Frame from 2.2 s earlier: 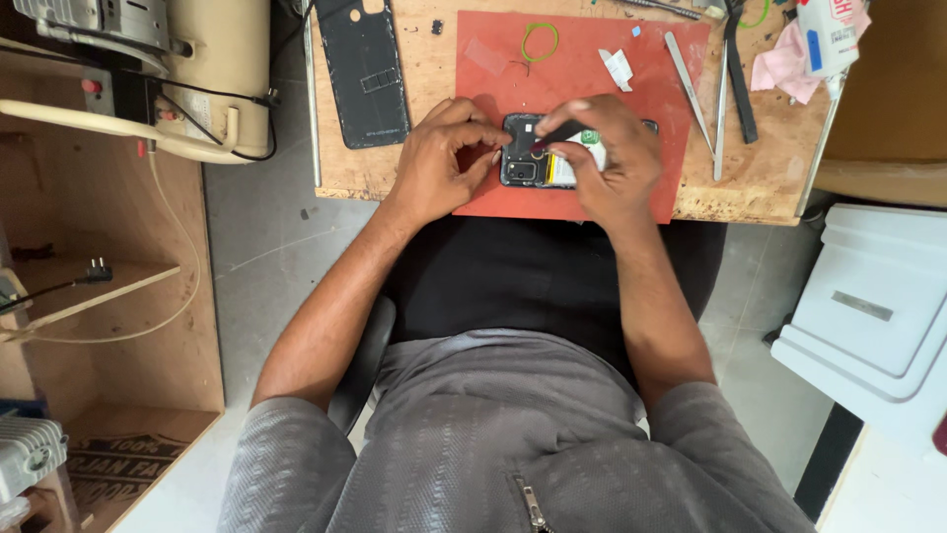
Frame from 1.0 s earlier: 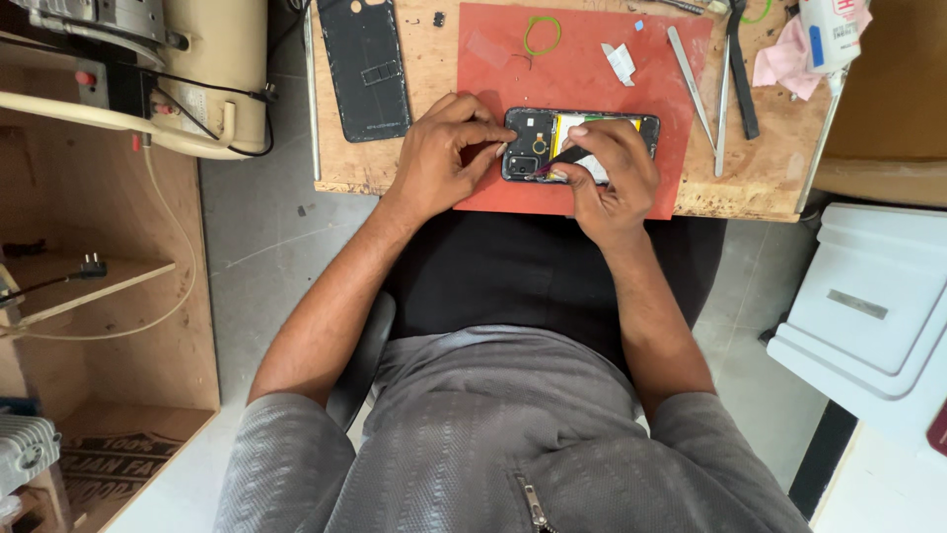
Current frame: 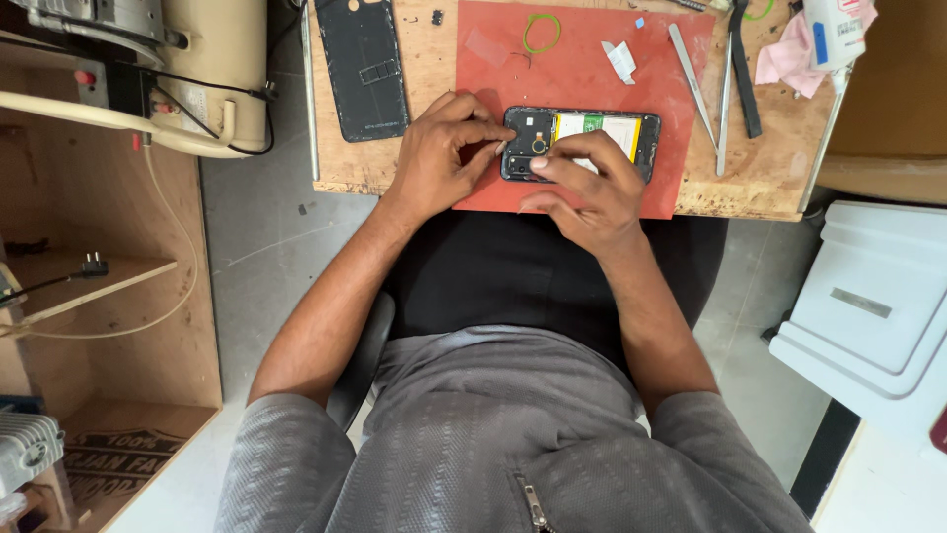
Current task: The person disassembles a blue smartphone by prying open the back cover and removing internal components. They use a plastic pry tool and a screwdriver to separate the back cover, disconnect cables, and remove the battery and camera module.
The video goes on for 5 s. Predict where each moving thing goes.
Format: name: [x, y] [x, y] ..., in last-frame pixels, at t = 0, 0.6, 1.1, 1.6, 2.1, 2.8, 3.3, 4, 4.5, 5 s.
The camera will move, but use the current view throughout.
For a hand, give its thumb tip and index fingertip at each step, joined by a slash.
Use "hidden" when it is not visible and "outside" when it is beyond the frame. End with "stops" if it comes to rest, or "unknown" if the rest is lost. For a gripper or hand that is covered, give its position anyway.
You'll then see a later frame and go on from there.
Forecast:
black and purple precision screwdriver: [545, 172] [539, 164] [542, 173] [536, 170] [570, 163] [661, 130] [610, 138] [548, 157] [510, 174] [523, 160]
left hand: [496, 150]/[511, 133] [496, 153]/[510, 133] [521, 197]/[527, 163] [517, 191]/[533, 156] [527, 190]/[529, 172] [509, 166]/[515, 163] [512, 129]/[506, 127] [497, 110]/[494, 102] [484, 190]/[494, 159] [503, 187]/[499, 166]
right hand: [518, 204]/[539, 161] [523, 174]/[534, 143] [548, 167]/[535, 158] [530, 201]/[532, 176] [556, 172]/[575, 143] [669, 127]/[741, 81] [614, 128]/[651, 78] [532, 162]/[551, 136] [516, 177]/[494, 176] [507, 168]/[517, 140]

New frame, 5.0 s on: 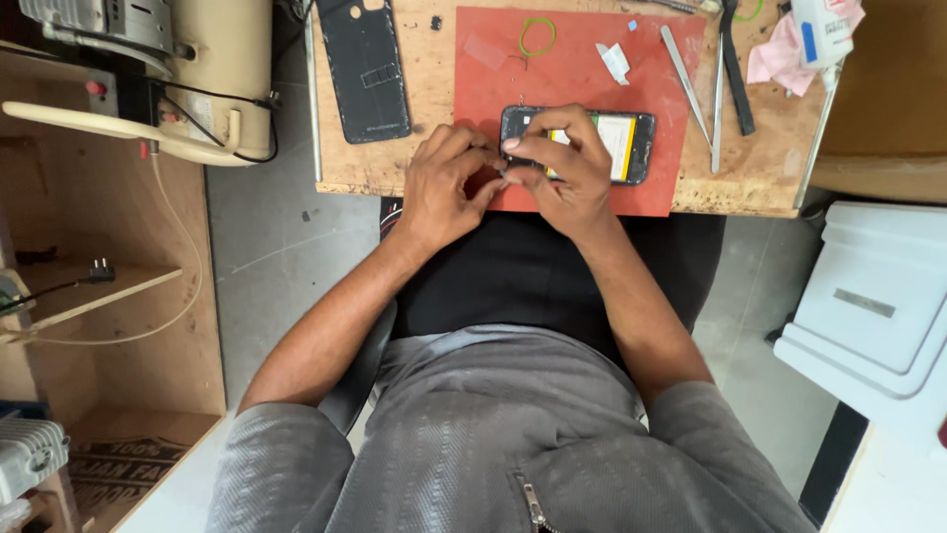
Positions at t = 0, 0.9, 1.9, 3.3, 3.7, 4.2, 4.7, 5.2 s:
black and purple precision screwdriver: [521, 158] [509, 158] [657, 101] [627, 118] [629, 119] [630, 120] [627, 121] [630, 141]
left hand: [502, 187]/[498, 166] [483, 178]/[478, 166] [500, 194]/[500, 188] [492, 203]/[503, 181] [496, 198]/[502, 182] [493, 191]/[496, 179] [499, 188]/[498, 181] [503, 193]/[505, 185]
right hand: [506, 167]/[515, 139] [517, 178]/[503, 166] [671, 101]/[713, 46] [640, 110]/[669, 60] [642, 111]/[671, 60] [644, 112]/[673, 62] [642, 111]/[671, 61] [631, 118]/[630, 70]

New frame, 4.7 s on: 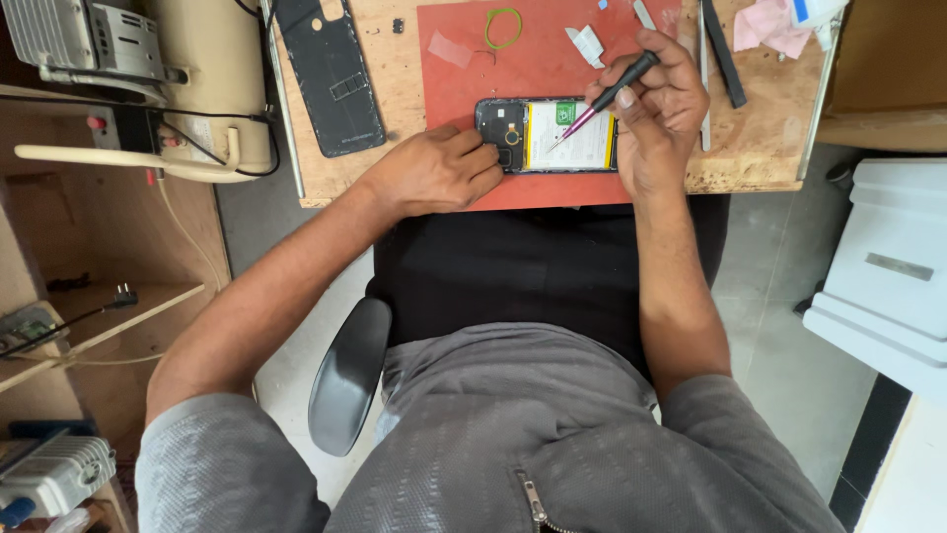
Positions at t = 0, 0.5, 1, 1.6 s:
black and purple precision screwdriver: [602, 101] [606, 122] [584, 114] [586, 112]
left hand: [479, 180]/[477, 173] [482, 185]/[483, 177] [469, 154]/[480, 142] [455, 75]/[471, 71]
right hand: [616, 89]/[642, 34] [605, 97]/[600, 48] [584, 108]/[567, 76] [585, 110]/[569, 78]

